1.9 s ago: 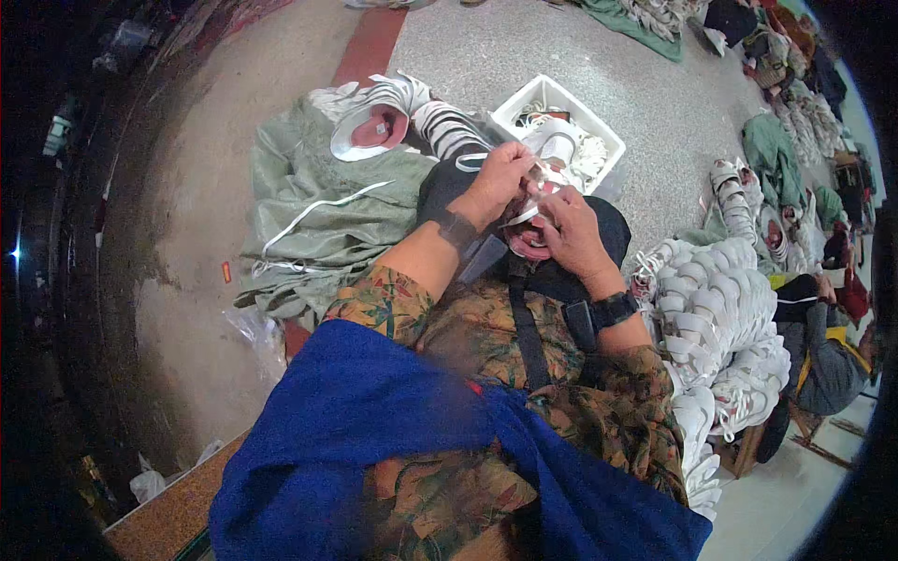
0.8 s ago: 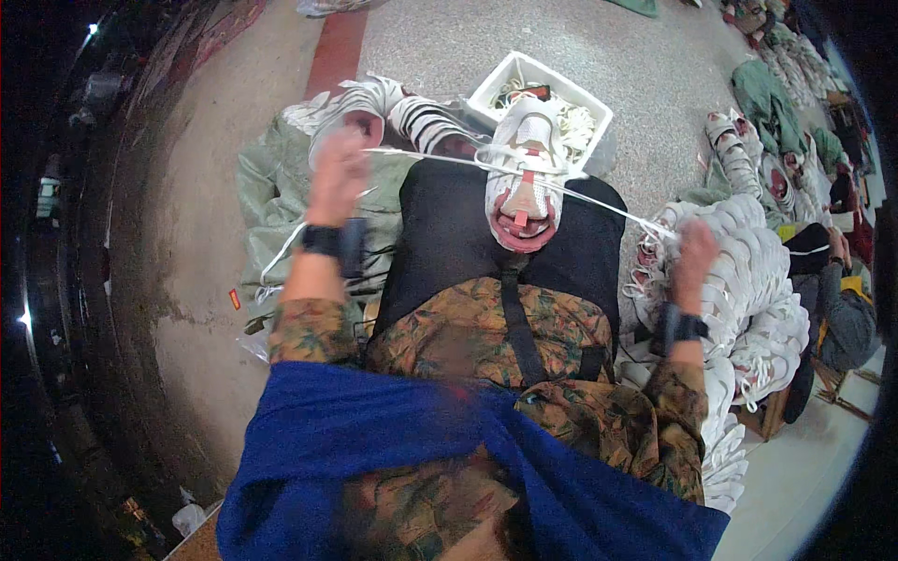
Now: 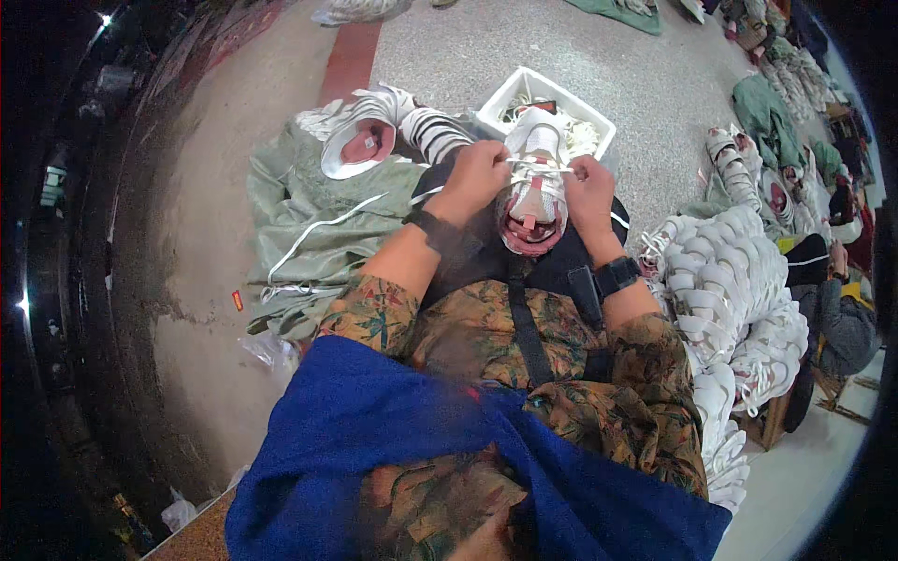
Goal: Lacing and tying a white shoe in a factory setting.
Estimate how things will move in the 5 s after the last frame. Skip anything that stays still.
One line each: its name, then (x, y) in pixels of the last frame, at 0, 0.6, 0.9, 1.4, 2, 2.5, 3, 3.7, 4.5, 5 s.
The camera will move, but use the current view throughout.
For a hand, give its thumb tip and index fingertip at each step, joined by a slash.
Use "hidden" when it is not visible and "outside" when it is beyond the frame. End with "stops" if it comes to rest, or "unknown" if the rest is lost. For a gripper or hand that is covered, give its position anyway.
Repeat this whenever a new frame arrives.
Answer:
left hand: (510, 168)/(503, 161) (513, 154)/(517, 152) (505, 162)/(498, 156) (451, 173)/(445, 161) (516, 194)/(514, 168) (532, 164)/(525, 159) (508, 200)/(507, 198) (480, 186)/(476, 185) (326, 255)/(323, 258) (450, 235)/(438, 244)
right hand: (562, 174)/(568, 167) (566, 169)/(565, 185) (568, 192)/(577, 193) (632, 232)/(636, 225) (562, 205)/(564, 185) (561, 187)/(569, 188) (558, 203)/(561, 198) (579, 201)/(579, 197) (710, 277)/(709, 278) (629, 254)/(635, 262)

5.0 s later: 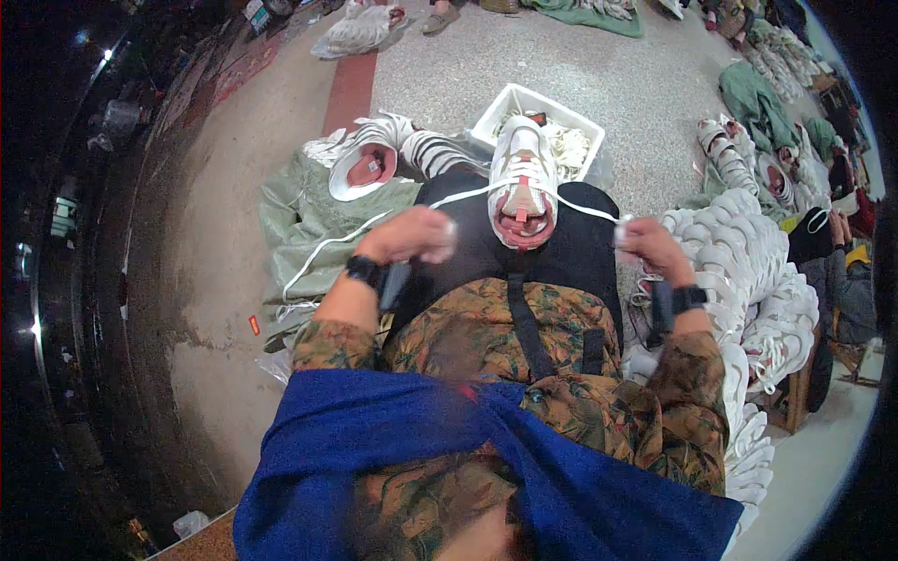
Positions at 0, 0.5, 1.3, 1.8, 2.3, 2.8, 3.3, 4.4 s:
white shoelace: (522, 178) (525, 172) (522, 171) (528, 171) (520, 165) (525, 166) (528, 183) (541, 180)
left hand: (448, 239)/(438, 248) (495, 182)/(496, 179) (500, 178)/(499, 186) (510, 180)/(499, 182) (512, 194)/(505, 190) (501, 192)/(505, 184) (502, 198)/(498, 195) (525, 198)/(519, 196)
right hand: (623, 244)/(629, 251) (553, 187)/(557, 193) (547, 194)/(555, 187) (550, 196)/(555, 195) (521, 191)/(521, 188) (513, 192)/(516, 185) (592, 189)/(595, 192) (553, 225)/(548, 237)

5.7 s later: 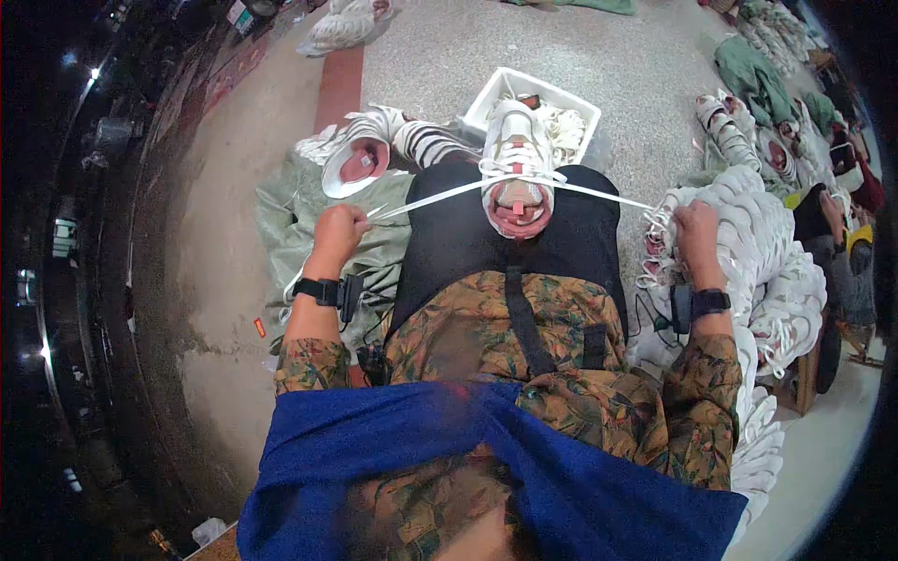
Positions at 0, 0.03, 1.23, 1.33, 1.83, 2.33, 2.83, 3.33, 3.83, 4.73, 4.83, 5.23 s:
white shoe upper with pink lining: (518, 171) (518, 171) (518, 169) (517, 171) (519, 169) (517, 164) (516, 160) (517, 171) (516, 163) (536, 164) (585, 150) hidden
white shoelace: (519, 175) (520, 175) (520, 163) (520, 164) (521, 162) (518, 158) (517, 154) (524, 175) (536, 169) (538, 158) (589, 138) hidden
left hand: (368, 224)/(360, 222) (367, 224)/(358, 224) (493, 174)/(492, 181) (496, 176)/(495, 179) (497, 173)/(494, 171) (502, 177)/(493, 181) (496, 185)/(494, 179) (501, 184)/(496, 183) (543, 190)/(540, 188) (471, 201)/(463, 203) stops
right hand: (678, 216)/(679, 217) (681, 214)/(682, 214) (552, 172)/(564, 181) (546, 178)/(560, 184) (551, 186)/(559, 188) (523, 192)/(516, 187) (508, 189)/(511, 187) (610, 193)/(614, 198) (583, 213)/(589, 217) (557, 213)/(558, 188) (596, 193)/(599, 171) (533, 228)/(520, 206)

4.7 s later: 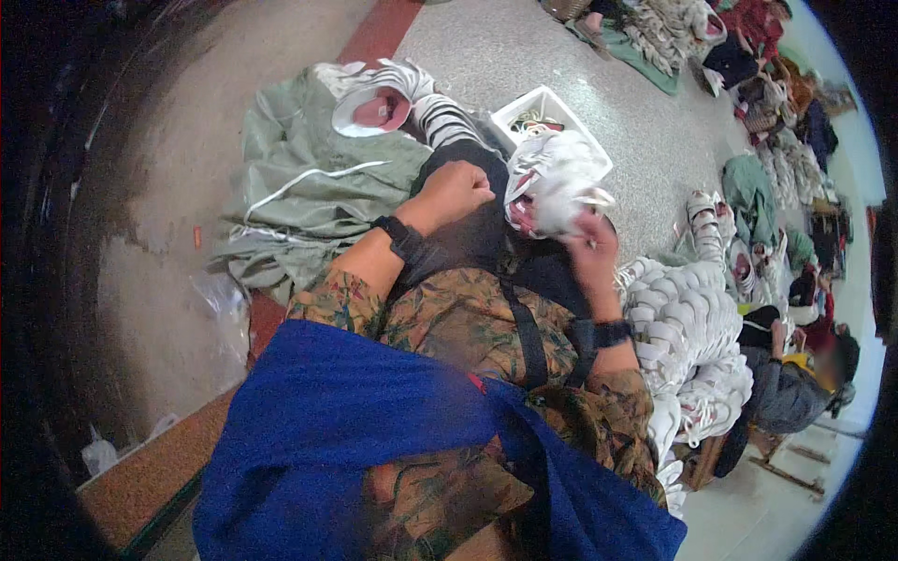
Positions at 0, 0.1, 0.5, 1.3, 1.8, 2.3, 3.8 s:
white shoe upper with pink lining: (564, 189) (615, 198) hidden hidden hidden hidden hidden
white shoe upper with pink lining: hidden (542, 185) (541, 182) (545, 182) (545, 182) (665, 200) (600, 253)
white shoelace: (568, 185) (623, 191) hidden hidden hidden hidden hidden
left hand: (489, 195)/(479, 193) (489, 193)/(477, 192) (491, 189)/(480, 191) (518, 189)/(509, 182) (503, 166)/(511, 173) (560, 200)/(566, 180) (548, 197)/(543, 197)
right hand: (563, 239)/(574, 219) (608, 238)/(617, 221) (529, 243)/(528, 219) (521, 246)/(540, 224) (525, 243)/(523, 232) (629, 231)/(634, 218) (598, 231)/(602, 218)

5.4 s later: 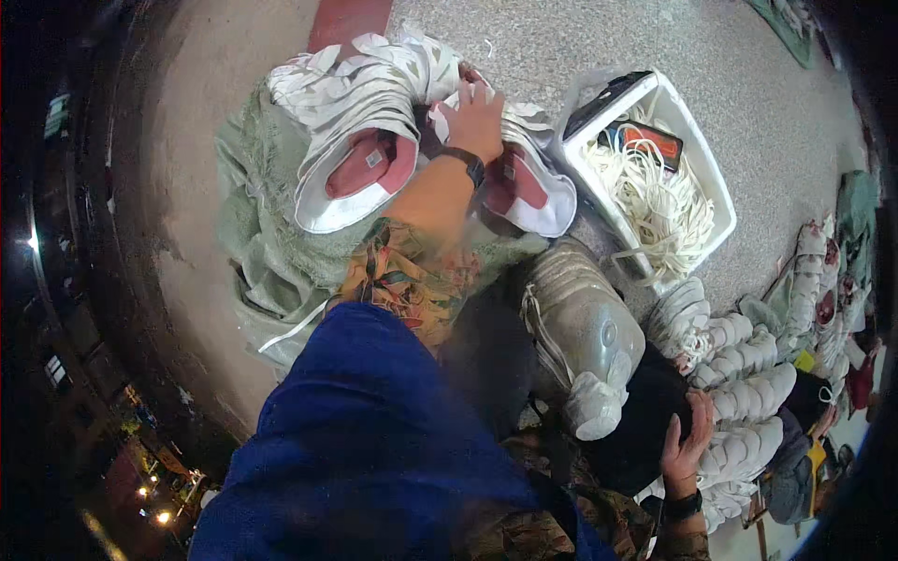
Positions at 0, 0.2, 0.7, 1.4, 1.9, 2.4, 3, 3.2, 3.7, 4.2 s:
stack of white shoe uppers: (508, 161) (510, 157) (510, 168) (560, 485) (541, 467) (538, 490) (563, 496) (596, 435) (603, 412) (595, 448)
left hand: (492, 133)/(499, 93) (492, 125)/(491, 88) (472, 153)/(452, 112) (481, 478)/(410, 456) (449, 476)/(424, 419) (428, 504)/(468, 435) outside (580, 475)/(585, 440) (565, 456)/(581, 446) (547, 481)/(562, 484)
right hand: (677, 420)/(691, 397) (678, 421)/(694, 399) (673, 404)/(686, 387) (453, 484)/(503, 447) (521, 482)/(571, 437) (538, 514)/(581, 468) (618, 463)/(618, 416) (563, 419)/(557, 404) (605, 448)/(639, 422) (617, 454)/(626, 445)

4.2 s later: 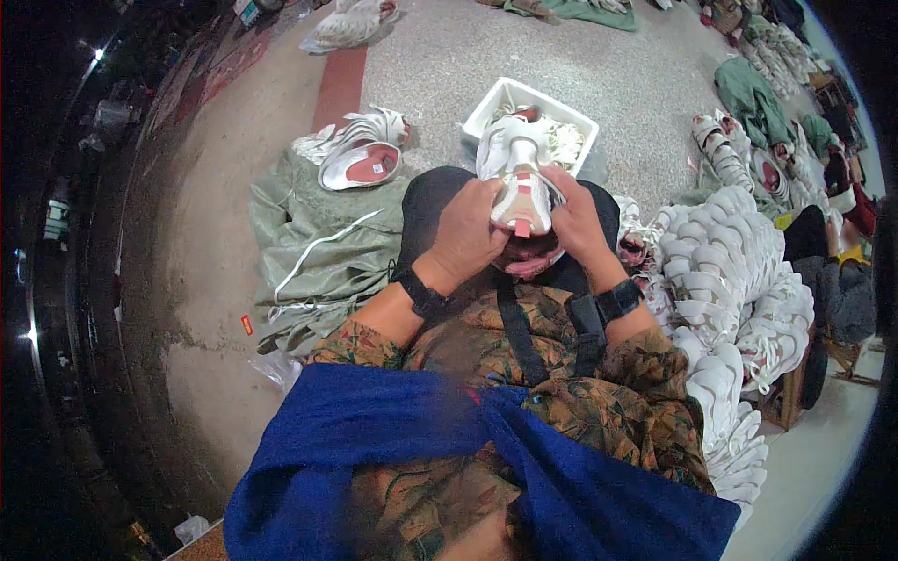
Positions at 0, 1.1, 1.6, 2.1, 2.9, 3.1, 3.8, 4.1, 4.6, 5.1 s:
stack of white shoe uppers: (519, 182) (512, 176) (512, 175) (517, 171) (514, 182) (515, 183) (529, 187) (512, 203) stops
white shoelace: hidden hidden hidden hidden hidden (563, 151) hidden (859, 187) (461, 212) (495, 187)
left hand: (504, 223)/(500, 189) (520, 207)/(530, 185) (532, 231)/(538, 212) (519, 209)/(519, 184) (523, 224)/(534, 201) (522, 222)/(533, 198) (547, 169)/(534, 125) (592, 218)/(594, 222) (369, 124)/(382, 162) (347, 220)/(341, 211)
right hand: (560, 209)/(541, 174) (527, 217)/(522, 194) (535, 224)/(536, 181) (533, 240)/(533, 188) (562, 160)/(556, 154) (570, 157)/(569, 158) unknown

